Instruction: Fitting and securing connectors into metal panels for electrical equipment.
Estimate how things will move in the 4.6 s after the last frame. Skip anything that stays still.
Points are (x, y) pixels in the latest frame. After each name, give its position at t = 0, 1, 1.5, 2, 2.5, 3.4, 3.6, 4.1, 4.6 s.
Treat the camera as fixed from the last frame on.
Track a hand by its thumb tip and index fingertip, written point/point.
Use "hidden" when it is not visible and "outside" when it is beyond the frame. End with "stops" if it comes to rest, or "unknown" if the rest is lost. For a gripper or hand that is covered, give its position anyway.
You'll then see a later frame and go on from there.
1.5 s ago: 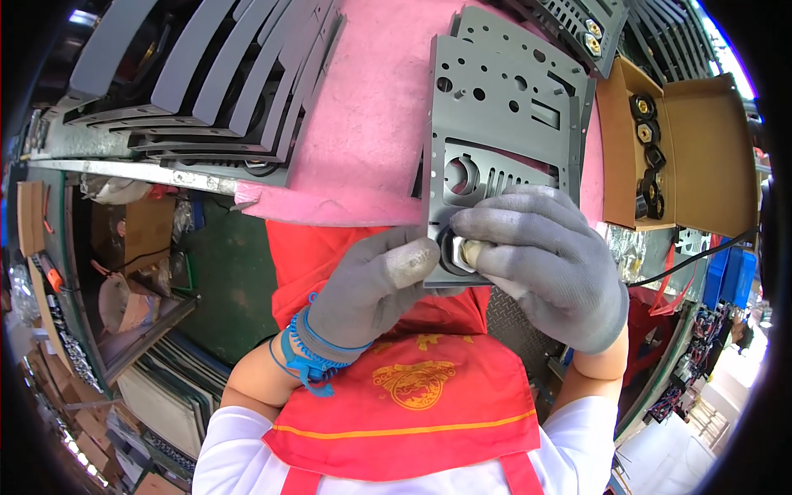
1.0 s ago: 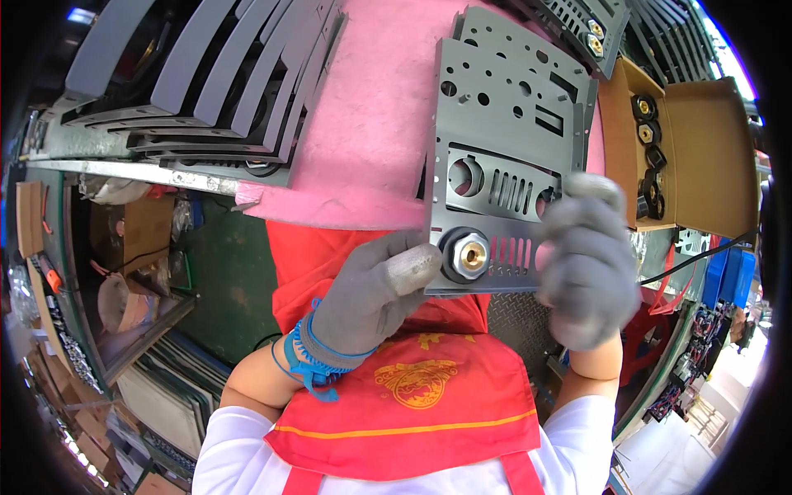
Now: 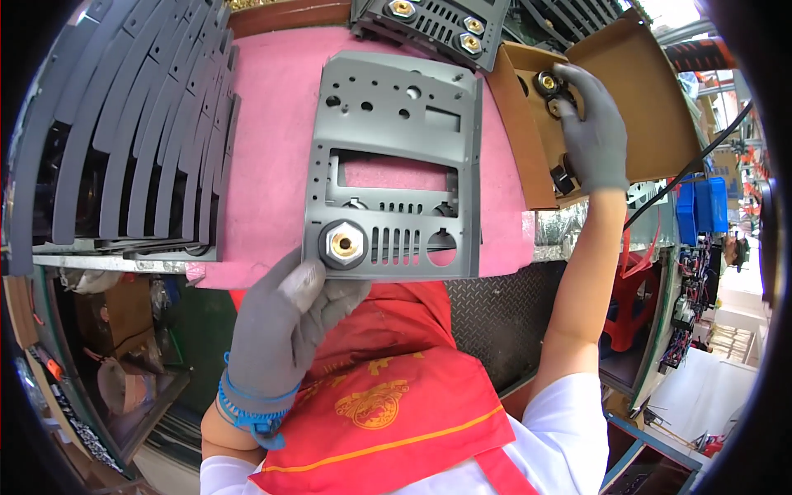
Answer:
gray perforated metal panel: (396, 176) (380, 186) (380, 186) (380, 186) (380, 186) (372, 219) (380, 216) stops
hex nut with black collar: (343, 244) (327, 258) (327, 258) (327, 258) (327, 258) (320, 293) (328, 289) (326, 273) (333, 273)
black and brass connector socket: (548, 84) (459, 256) (383, 332) (346, 333) (365, 330) (426, 300) (428, 292) hidden hidden
hex nut with black collar: hidden hidden (411, 326) (370, 343) (392, 347) (411, 240) (443, 267) (430, 288) (436, 292)
left hand: (306, 265)/(344, 248) (398, 391)/(402, 359) (395, 369)/(369, 343) (325, 347)/(354, 315) (343, 334)/(375, 322) (386, 303)/(416, 290) (397, 314)/(419, 290) (393, 305)/(398, 263) (408, 299)/(416, 274)
right hand: (557, 106)/(549, 71) (538, 238)/(430, 211) (402, 347)/(402, 312) (452, 253)/(459, 230) (399, 371)/(404, 354) (421, 275)/(428, 250) (448, 310)/(453, 275) (449, 313)/(442, 288) (445, 322)/(447, 293)

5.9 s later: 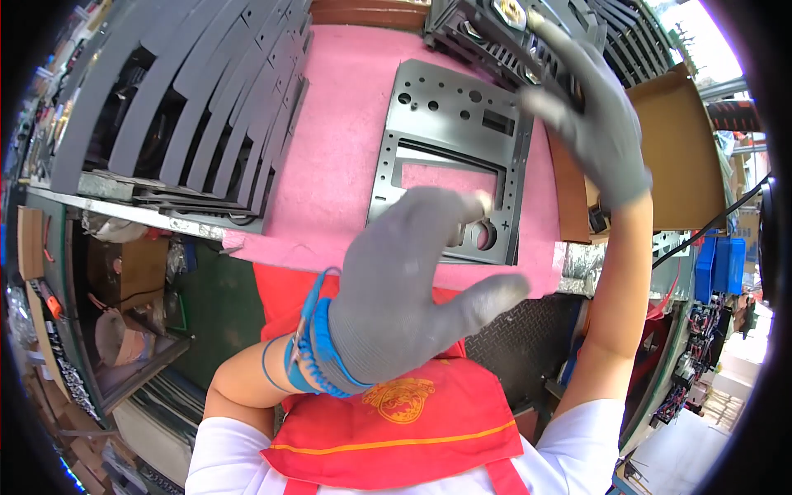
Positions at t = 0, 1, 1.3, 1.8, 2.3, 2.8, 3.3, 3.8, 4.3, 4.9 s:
gray perforated metal panel: (450, 163) (452, 191) (452, 186) (452, 186) (452, 186) (452, 186) (457, 216) (472, 225) (477, 220) (475, 216)
hex nut with black collar: (509, 11) (552, 54) (552, 54) (552, 54) (552, 54) hidden hidden hidden hidden hidden
black and brass connector socket: hidden (587, 130) (499, 264) (418, 303) (409, 333) (420, 314) (465, 299) (488, 308) hidden hidden
hex nut with black collar: hidden hidden hidden (437, 308) (425, 351) (449, 334) (478, 237) (489, 280) (492, 300) (495, 296)
left hand: (497, 276)/(486, 217) (437, 288)/(441, 270) (487, 310)/(480, 265) (405, 321)/(408, 301) (375, 337)/(410, 325) (395, 309)/(428, 310) (431, 295)/(456, 289) (459, 325)/(483, 296) (471, 271)/(487, 277) (462, 276)/(478, 280)
right hand: (524, 103)/(531, 25) (581, 137)/(591, 108) (495, 282)/(506, 212) (426, 341)/(435, 303) (486, 294)/(503, 267) (443, 354)/(467, 330) (475, 262)/(491, 242) (495, 308)/(504, 280) (502, 336)/(504, 305) (504, 320)/(514, 298)

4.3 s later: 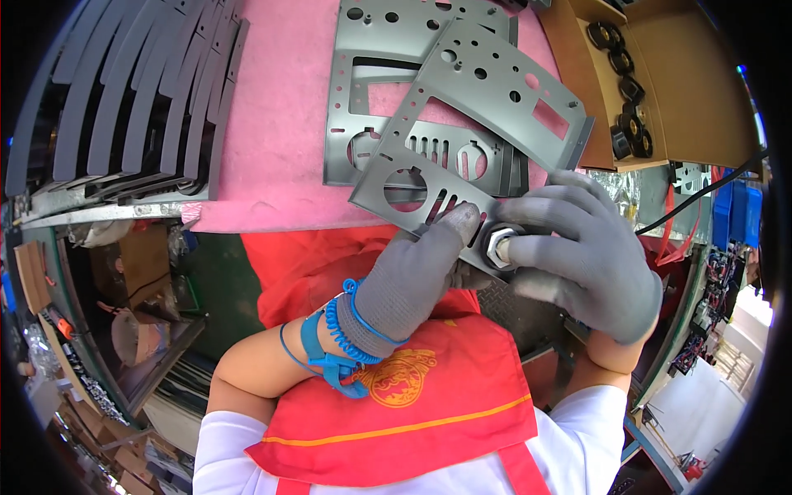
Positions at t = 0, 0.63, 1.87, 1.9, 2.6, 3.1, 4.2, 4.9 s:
gray perforated metal panel: (470, 142) (469, 139) (463, 137) (461, 137) (424, 142) (420, 149) (380, 158) (342, 171)
black and brass connector socket: hidden hidden (516, 237) (514, 237) hidden hidden (450, 233) (389, 259)
hex nut with black collar: (500, 245) (505, 239) (501, 232) (498, 233) (455, 250) (460, 244) (481, 192) (370, 136)
left hand: (470, 209)/(493, 215) (462, 215)/(482, 220) (455, 253)/(476, 210) (452, 256)/(473, 212) (422, 269)/(435, 224) (426, 266)/(448, 235) (399, 225)/(442, 209) (364, 269)/(370, 241)
right hand: (515, 291)/(517, 251) (518, 269)/(529, 242) (512, 261)/(529, 223) (513, 257)/(526, 223) (482, 284)/(474, 267) (484, 273)/(477, 242) (495, 224)/(500, 193) (400, 165)/(389, 135)

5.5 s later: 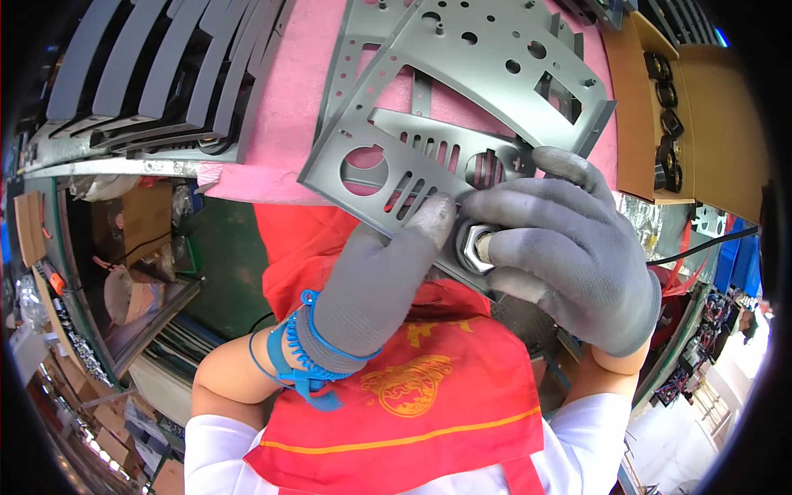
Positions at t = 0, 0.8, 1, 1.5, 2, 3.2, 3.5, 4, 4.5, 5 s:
hex nut with black collar: (476, 246) (493, 240) (495, 239) (494, 239) (494, 239) (500, 234) stops
left hand: (443, 207)/(457, 219) (467, 206)/(471, 233) (471, 210)/(471, 230) (478, 228)/(473, 209) (467, 211)/(473, 226) (477, 206)/(480, 216) (473, 208)/(477, 221) (477, 213)/(478, 219) (474, 217)/(476, 215) (474, 203)/(481, 215)
right hand: (494, 281)/(506, 247) (512, 270)/(513, 235) (509, 271)/(507, 218) (506, 287)/(503, 226) (511, 279)/(509, 232) (509, 287)/(518, 241) (516, 280)/(522, 244) (503, 282)/(518, 241) (516, 277)/(522, 242) (525, 303)/(555, 276)

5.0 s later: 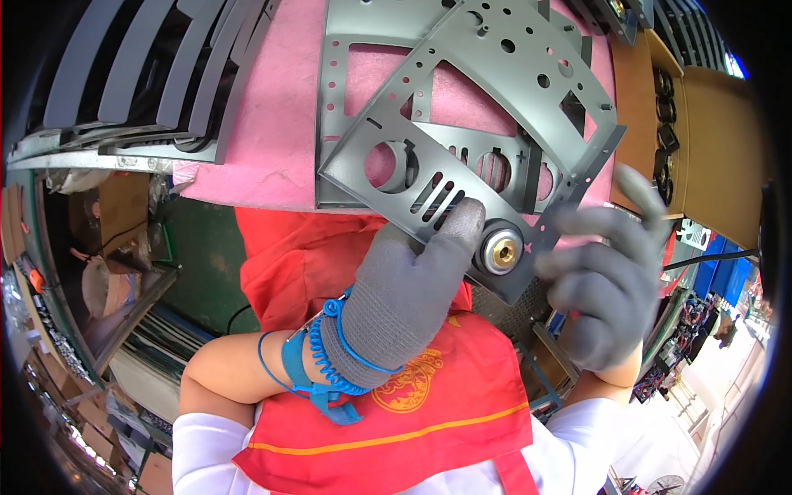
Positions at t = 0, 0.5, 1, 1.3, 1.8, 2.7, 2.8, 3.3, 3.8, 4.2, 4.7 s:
gray perforated metal panel: (473, 131) (486, 138) (441, 126) (514, 144) (527, 127) (527, 127) (527, 127) (527, 127) (527, 127) (527, 127) (513, 168)
black and brass connector socket: (504, 252) (488, 283) (437, 327) (495, 301) (554, 246) (554, 246) (554, 246) (554, 246) hidden hidden hidden
hex nut with black collar: (499, 249) (489, 281) (438, 320) (499, 298) (553, 242) (553, 242) (553, 242) (553, 242) hidden hidden hidden
black and brass connector socket: hidden hidden hidden hidden hidden (538, 296) (519, 303) (456, 264) (425, 275) (414, 263) (443, 260)
hex nut with black collar: hidden hidden hidden hidden hidden hidden (547, 313) (502, 303) (455, 292) (521, 176) (488, 201)
left hand: (471, 213)/(475, 223) (461, 252)/(462, 240) (376, 288)/(383, 265) (453, 275)/(455, 254) (472, 250)/(487, 257) (512, 345)/(538, 279) (491, 342)/(501, 277) (429, 295)/(457, 264) (387, 296)/(441, 257) (377, 262)/(415, 249) (387, 260)/(444, 237)
right hand: (522, 323)/(550, 294) (535, 302)/(546, 265) (496, 222)/(501, 196) (565, 224)/(575, 197) (654, 130)/(670, 125) (520, 337)/(581, 244) (506, 336)/(584, 274) (441, 420)/(434, 426) (432, 356)/(481, 319) (497, 225)/(530, 201) (485, 237)/(509, 207)

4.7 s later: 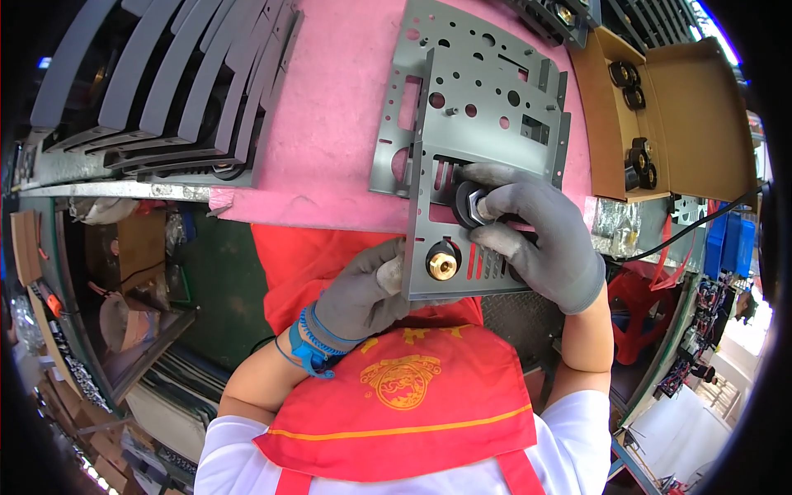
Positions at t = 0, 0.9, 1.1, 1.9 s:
black and brass connector socket: (443, 261) hidden hidden (477, 258)
hex nut with black collar: (473, 204) (452, 246) (455, 249) (466, 256)
left hand: (394, 263)/(443, 244) (416, 248)/(451, 241) (415, 248)/(449, 240) (433, 253)/(456, 246)
right hand: (476, 236)/(491, 206) (472, 294)/(473, 253) (470, 290)/(474, 249) (470, 298)/(497, 239)

